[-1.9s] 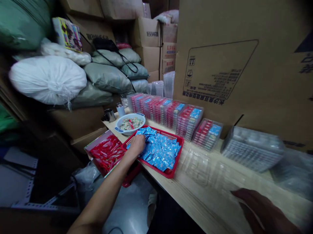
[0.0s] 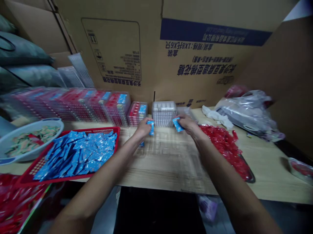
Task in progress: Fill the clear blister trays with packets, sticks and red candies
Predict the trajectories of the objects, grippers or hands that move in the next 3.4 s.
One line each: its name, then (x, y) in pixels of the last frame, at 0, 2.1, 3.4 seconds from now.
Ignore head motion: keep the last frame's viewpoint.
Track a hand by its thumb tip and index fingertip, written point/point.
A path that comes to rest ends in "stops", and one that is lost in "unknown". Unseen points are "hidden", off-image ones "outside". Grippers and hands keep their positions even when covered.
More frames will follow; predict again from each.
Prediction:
small blue packet: (151, 127) (141, 142) (141, 142)
small blue packet: (178, 125) (183, 136) (183, 136)
left hand: (154, 125)/(155, 121) (90, 132)/(82, 129) (174, 154)/(175, 145)
right hand: (177, 122)/(172, 119) (172, 150)/(168, 144) (216, 129)/(217, 125)

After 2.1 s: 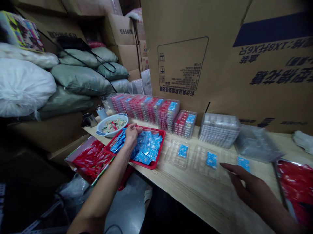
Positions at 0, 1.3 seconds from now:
left hand: (146, 127)/(141, 123) (230, 180)/(232, 169)
right hand: (226, 174)/(220, 164) outside

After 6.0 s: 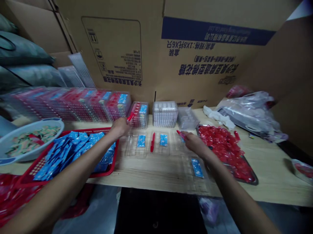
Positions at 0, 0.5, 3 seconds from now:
red stick: (131, 117) hidden (134, 128)
red stick: (181, 135) (174, 138) (174, 138)
right hand: (186, 141)/(179, 135) (180, 142)/(179, 140) (197, 144)/(190, 137)

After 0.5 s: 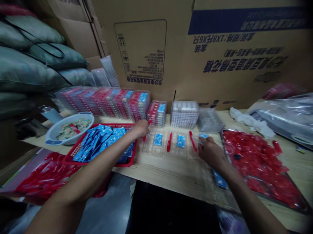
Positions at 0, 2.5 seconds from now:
right hand: (200, 144)/(198, 141) (220, 148)/(211, 140)

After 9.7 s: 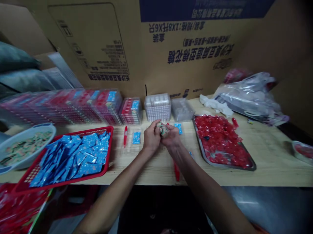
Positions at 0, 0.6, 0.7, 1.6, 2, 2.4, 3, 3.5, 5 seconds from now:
bunch of small green packets: (162, 129) (162, 133) (161, 134) (157, 142) (165, 148) (174, 146) (175, 145) (170, 143) (166, 143)
left hand: (159, 127)/(161, 120) (157, 129)/(157, 128) (156, 130)/(156, 128) (133, 135)/(133, 130) (132, 145)/(136, 145) (134, 148)/(137, 148) (139, 146)/(139, 149) (167, 139)/(171, 137) (160, 137)/(158, 136)
right hand: (164, 123)/(160, 122) (161, 129)/(159, 128) (158, 130)/(157, 130) (153, 136)/(154, 136) (162, 140)/(162, 141) (171, 139)/(172, 139) (174, 138)/(173, 138) (169, 142)/(166, 137) (160, 139)/(163, 139)

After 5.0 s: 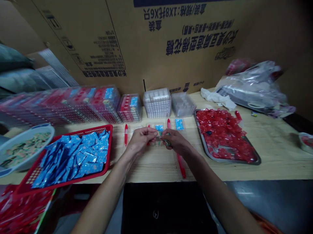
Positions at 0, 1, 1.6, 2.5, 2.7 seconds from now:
bunch of small green packets: (166, 140) (157, 143) (181, 134) (190, 140) (191, 140)
left hand: (160, 134)/(157, 133) (141, 137)/(138, 134) (136, 146)/(139, 147) (161, 135)/(162, 138) (160, 135)/(161, 137)
right hand: (160, 137)/(163, 136) (150, 138)/(152, 139) (176, 129)/(179, 130) (185, 132)/(187, 133) (187, 133)/(189, 134)

